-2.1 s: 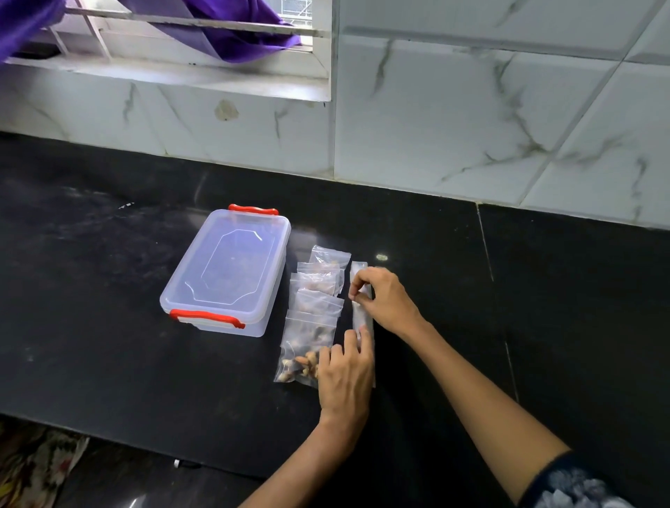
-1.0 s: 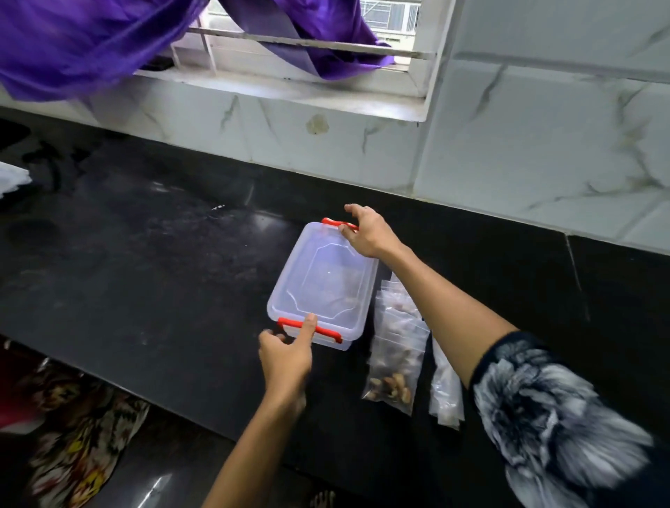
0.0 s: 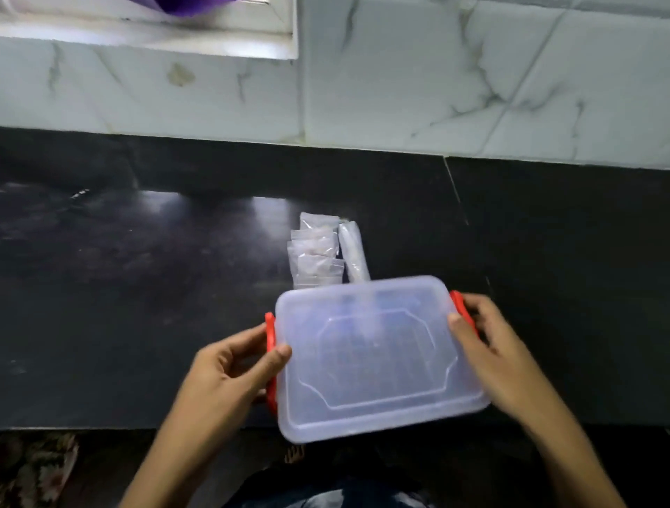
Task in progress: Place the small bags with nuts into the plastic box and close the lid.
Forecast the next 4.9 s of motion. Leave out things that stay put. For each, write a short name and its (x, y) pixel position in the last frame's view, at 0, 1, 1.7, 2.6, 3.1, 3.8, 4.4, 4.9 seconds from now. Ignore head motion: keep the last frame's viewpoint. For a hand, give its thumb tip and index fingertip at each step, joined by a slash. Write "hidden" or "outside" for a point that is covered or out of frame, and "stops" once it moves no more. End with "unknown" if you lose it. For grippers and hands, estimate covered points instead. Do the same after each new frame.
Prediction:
clear plastic box with red latches: (375, 361) (361, 347) (366, 346) stops
clear plastic lid: (375, 356) (360, 343) (365, 341) (365, 342) (367, 342) (368, 340) (287, 249) (220, 302)
left hand: (287, 350)/(292, 320) (272, 325)/(288, 363) (311, 318)/(279, 295) (280, 325)/(296, 341) (284, 329)/(300, 343) (283, 323)/(303, 349) (198, 337)/(207, 333) (207, 382)/(212, 369)
right hand: (448, 308)/(442, 296) (434, 314)/(433, 303) (446, 311)/(436, 309) (443, 329)/(429, 338) (450, 327)/(429, 333) (451, 333)/(437, 339) (359, 195)/(357, 178) (242, 248)/(234, 242)

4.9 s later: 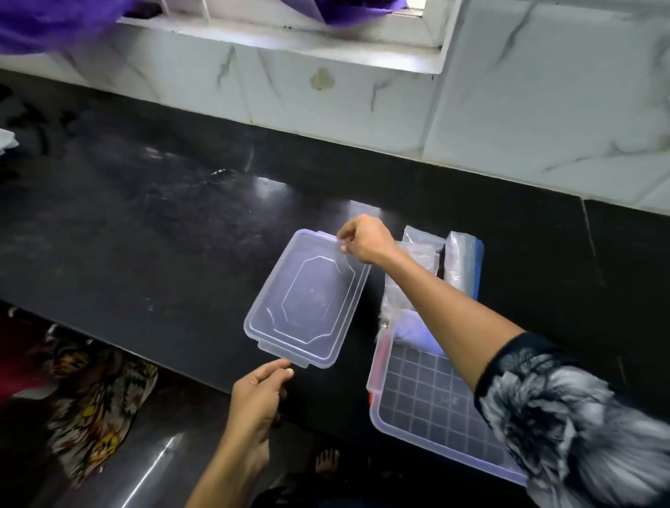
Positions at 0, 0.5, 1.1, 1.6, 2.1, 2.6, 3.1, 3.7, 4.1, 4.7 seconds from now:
rolled bag with blue zip strip: (462, 274) (462, 274) (462, 274) (462, 274) (462, 274) (462, 274) (469, 286) (569, 267) (470, 366) (457, 376)
left hand: (289, 371)/(296, 360) (303, 360)/(308, 361) (378, 284)/(372, 274) (391, 301)/(390, 302) (392, 299)/(393, 301) (425, 266)/(419, 259) (474, 306)/(450, 283) (538, 276)/(536, 240) (430, 349)/(437, 352) (385, 381)/(405, 386)
right hand: (343, 250)/(337, 244) (347, 253)/(342, 242) (448, 272)/(446, 260) (429, 300)/(432, 296) (433, 301)/(432, 304) (455, 299)/(477, 300) (478, 277)/(457, 262) (607, 295)/(625, 271) (496, 378)/(489, 361) (472, 396)/(473, 370)

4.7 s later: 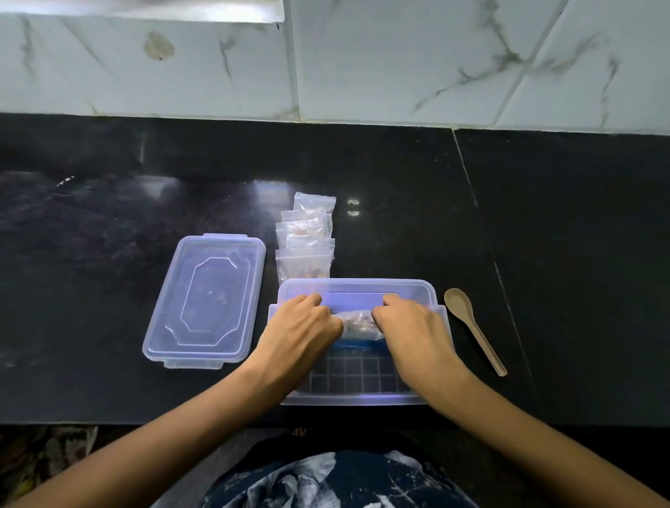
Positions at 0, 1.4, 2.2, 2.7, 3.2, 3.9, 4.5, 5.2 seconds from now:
rolled bag with blue zip strip: (357, 327) (373, 326) stops
small clear bag of nuts: (304, 268) (310, 260) (337, 298) (332, 352) (326, 359) stops
bunch of small clear nut bags: (304, 230) (304, 230) (304, 230) (304, 230) (304, 230) (307, 230) (311, 234) (387, 327)
left hand: (290, 354)/(305, 354) (299, 256)/(286, 259) (312, 299)/(305, 272) (279, 386)/(290, 345) (283, 258)/(277, 253) (298, 233)/(295, 240) (302, 244)/(291, 244) (377, 339)/(367, 329)
right hand: (376, 340)/(376, 315) (313, 262)/(328, 271) (356, 288)/(351, 295) (348, 333)/(351, 336) (352, 254)/(348, 258) (325, 229)/(330, 238) (318, 248)/(322, 252) (407, 325)/(392, 327)

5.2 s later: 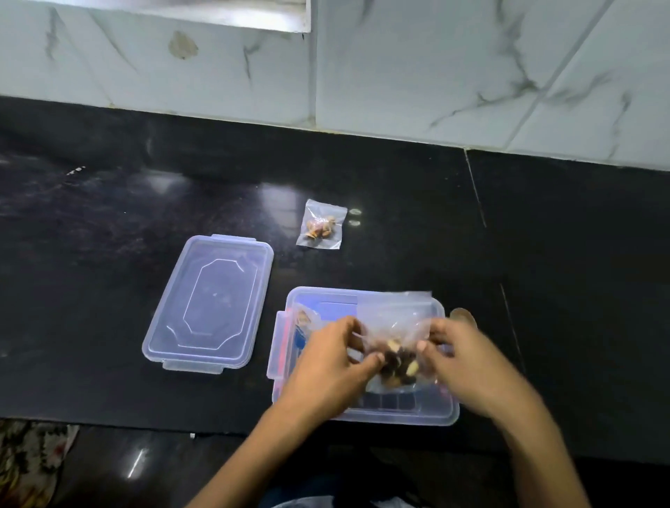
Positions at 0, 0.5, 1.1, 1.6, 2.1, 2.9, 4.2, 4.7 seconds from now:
clear plastic lid: (210, 301) (210, 301) (210, 301) (210, 301) (210, 301) (210, 301) (211, 302) (199, 275)
bunch of small clear nut bags: (395, 344) (376, 351) (379, 379) stops
small clear bag of nuts: (321, 225) (321, 225) (321, 225) (323, 225) (329, 210) (351, 337) stops
left hand: (384, 356)/(375, 344) (374, 367)/(355, 377) (359, 309)/(346, 310) (327, 235)/(303, 230) (324, 220)/(317, 210) (322, 357)/(341, 331) (198, 364)/(192, 371) (152, 338)/(135, 338)
right hand: (415, 343)/(400, 344) (391, 366)/(393, 362) (381, 298)/(391, 309) (332, 216)/(333, 198) (336, 211)/(339, 211) (380, 334)/(382, 305) (244, 248)/(244, 238) (230, 209)/(235, 202)

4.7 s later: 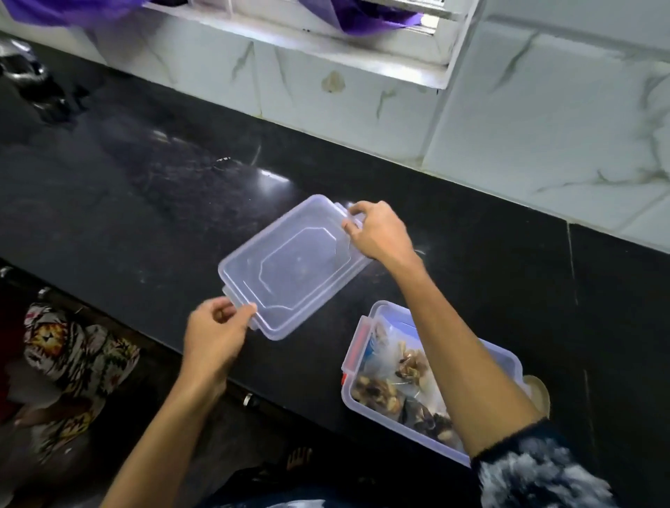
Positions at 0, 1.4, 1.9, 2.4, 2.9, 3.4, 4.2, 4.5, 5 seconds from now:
clear plastic box with red latches: (431, 383) (429, 387) (435, 363) (433, 358) (433, 358) (434, 359) (433, 358) (431, 358) (437, 336)
clear plastic lid: (298, 265) (429, 380) (435, 355) (434, 352) (435, 352) (435, 352) (434, 351) (433, 352) (440, 331)
left hand: (255, 303)/(240, 300) (368, 356)/(363, 331) (373, 326)/(367, 295) (373, 326)/(348, 314) (377, 325)/(361, 295) (381, 325)/(368, 301) (380, 327)/(367, 302) (345, 310)/(352, 306) (362, 316)/(370, 308)
right hand: (344, 218)/(348, 213) (508, 402)/(526, 392) (510, 371)/(524, 366) (509, 369)/(521, 363) (508, 372)/(521, 363) (501, 374)/(509, 377) (524, 370)/(542, 357) (536, 393)/(524, 375) (531, 346)/(515, 331)

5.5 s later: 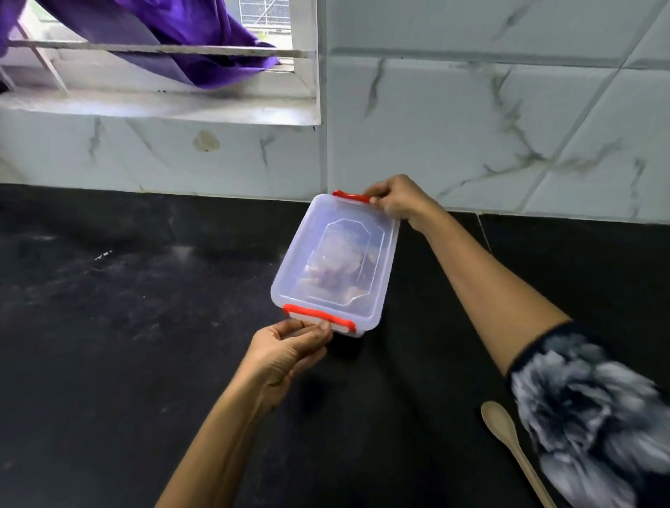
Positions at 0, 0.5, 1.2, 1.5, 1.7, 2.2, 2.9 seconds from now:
wooden spoon: (519, 455) (519, 455) (519, 455) (519, 455) (519, 455) (541, 493) (419, 292)
left hand: (328, 330)/(325, 322) (337, 312)/(330, 310) (333, 349)/(310, 304) (388, 413)/(353, 350) (403, 435)/(366, 370) (407, 439)/(370, 374) (370, 360)/(336, 307)
right hand: (374, 202)/(364, 198) (351, 207)/(339, 207) (369, 279)/(359, 253) (428, 412)/(415, 383) (485, 469)/(492, 434) (531, 478)/(525, 458) (413, 300)/(411, 291)

